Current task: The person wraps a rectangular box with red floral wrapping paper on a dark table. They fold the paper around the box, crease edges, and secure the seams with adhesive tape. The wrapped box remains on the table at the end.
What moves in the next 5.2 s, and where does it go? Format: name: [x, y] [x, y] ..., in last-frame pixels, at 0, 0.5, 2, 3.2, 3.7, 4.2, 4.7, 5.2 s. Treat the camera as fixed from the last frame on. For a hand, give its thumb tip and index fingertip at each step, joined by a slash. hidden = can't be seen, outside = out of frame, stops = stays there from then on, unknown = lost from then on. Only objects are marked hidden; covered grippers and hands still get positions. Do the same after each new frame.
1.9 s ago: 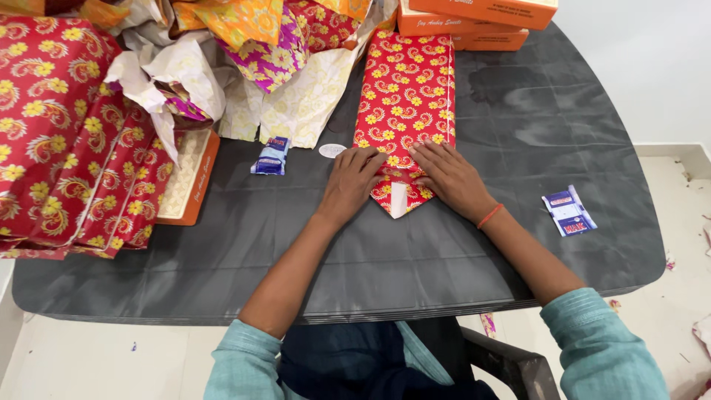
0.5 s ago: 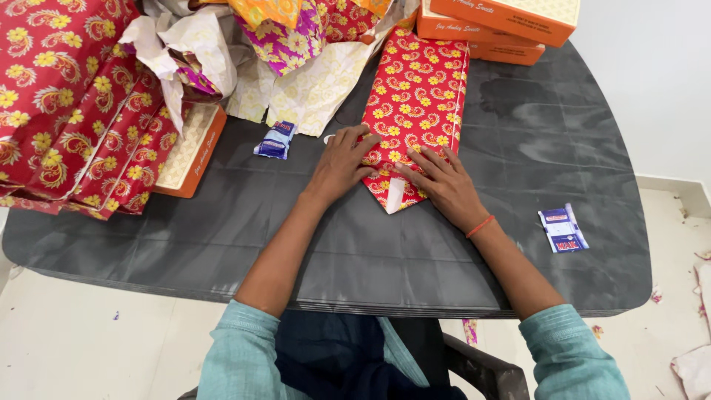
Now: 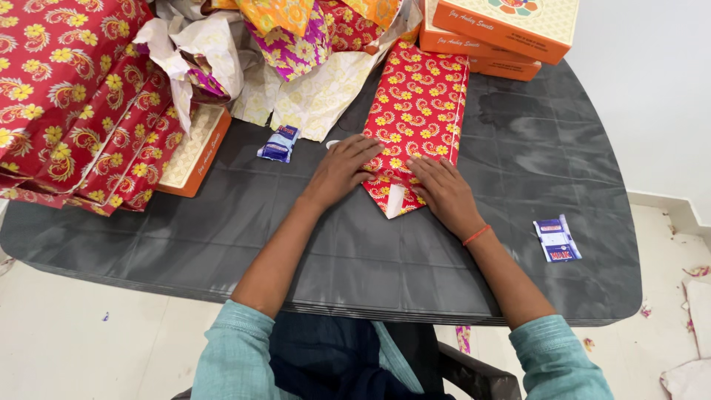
box wrapped in red floral paper: [418, 116] [415, 119] [410, 136] stops
left hand: [372, 178]/[381, 146] [371, 177]/[375, 139] [369, 205]/[365, 160] [367, 214]/[381, 200] [371, 234]/[376, 218] [377, 223]/[378, 215] [375, 229]/[378, 217] [380, 224]/[377, 217]
right hand: [414, 190]/[409, 161] [413, 191]/[409, 164] [415, 216]/[412, 186] [424, 225]/[415, 209] [415, 241]/[419, 225] [410, 241]/[415, 223] stops

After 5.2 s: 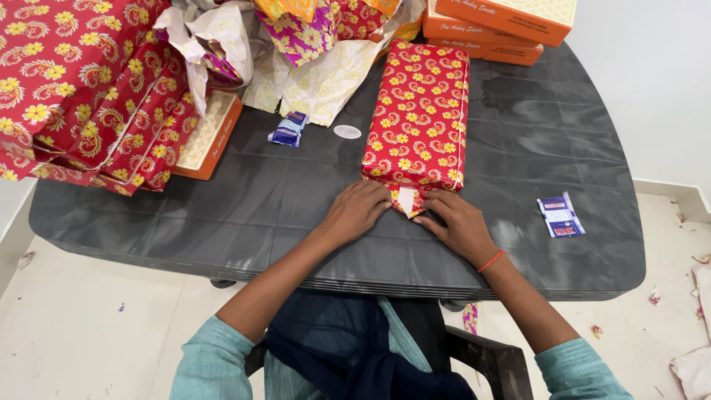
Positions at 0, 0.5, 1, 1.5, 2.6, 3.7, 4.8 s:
left hand: [389, 205]/[386, 199] [390, 204]/[386, 198] [392, 201]/[384, 196] [391, 198]/[385, 195] [392, 197]/[385, 195] [389, 196]/[383, 191] [381, 205]/[404, 189]
right hand: [418, 220]/[424, 204] [422, 210]/[426, 206] [421, 209]/[427, 202] [422, 210]/[429, 203] [422, 212]/[432, 203] [424, 207]/[430, 195] [440, 210]/[419, 192]

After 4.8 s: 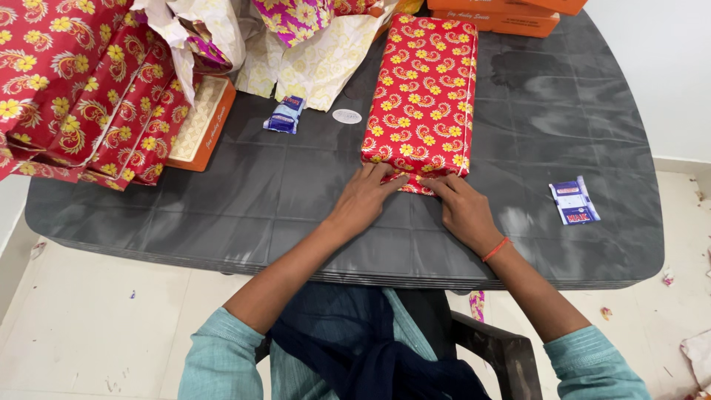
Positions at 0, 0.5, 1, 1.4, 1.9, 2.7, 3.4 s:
left hand: [383, 194]/[407, 176] [384, 194]/[402, 174] [390, 194]/[397, 182] [390, 191]/[396, 181] [412, 170]/[415, 142] [406, 171]/[419, 141] [417, 160]/[424, 136]
right hand: [445, 197]/[423, 179] [443, 197]/[422, 179] [442, 200]/[423, 179] [427, 200]/[424, 181] [425, 194]/[423, 182] [414, 194]/[417, 181] [413, 177]/[420, 168]

